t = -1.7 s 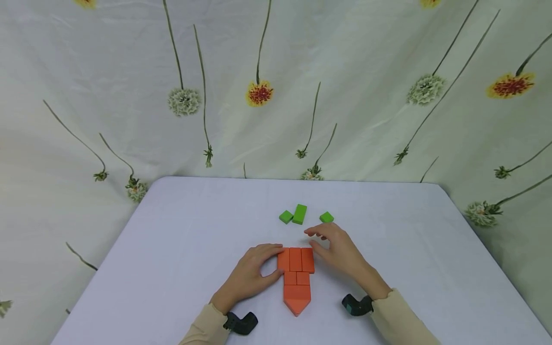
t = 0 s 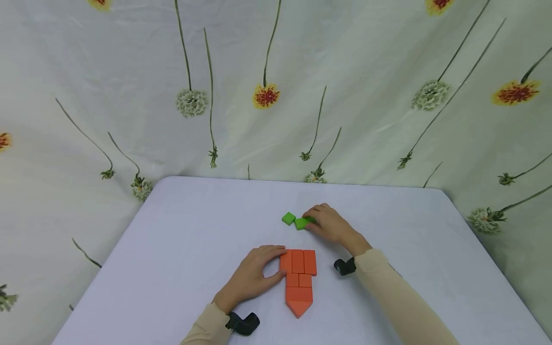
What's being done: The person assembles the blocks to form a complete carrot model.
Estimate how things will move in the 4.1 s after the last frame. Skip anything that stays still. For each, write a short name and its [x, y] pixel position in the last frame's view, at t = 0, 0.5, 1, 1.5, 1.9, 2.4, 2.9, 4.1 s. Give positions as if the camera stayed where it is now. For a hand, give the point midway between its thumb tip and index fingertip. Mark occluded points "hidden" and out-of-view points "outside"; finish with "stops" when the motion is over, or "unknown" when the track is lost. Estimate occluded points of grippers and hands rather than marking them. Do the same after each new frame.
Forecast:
green rectangular block: [304, 222] [303, 230] [299, 240] [298, 244] stops
small green square block: [329, 221] [329, 221] [329, 221] [329, 221] [329, 221] [329, 221] [329, 220] [316, 224]
right hand: [293, 222] [291, 230] [288, 240] [287, 244] [290, 240] [302, 226] [317, 219] [307, 226]

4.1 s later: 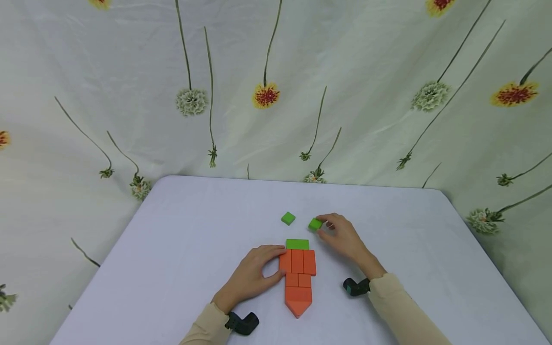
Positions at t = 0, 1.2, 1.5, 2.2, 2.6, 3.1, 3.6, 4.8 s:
small green square block: [316, 224] [311, 236] [311, 235] [309, 239] [309, 239] [309, 239] [309, 239] hidden
small green square block: [288, 218] [288, 218] [288, 218] [288, 218] [288, 218] [288, 219] [290, 219] [283, 235]
right hand: [306, 225] [301, 238] [301, 237] [290, 219] [282, 220] [279, 223] [281, 220] [277, 232]

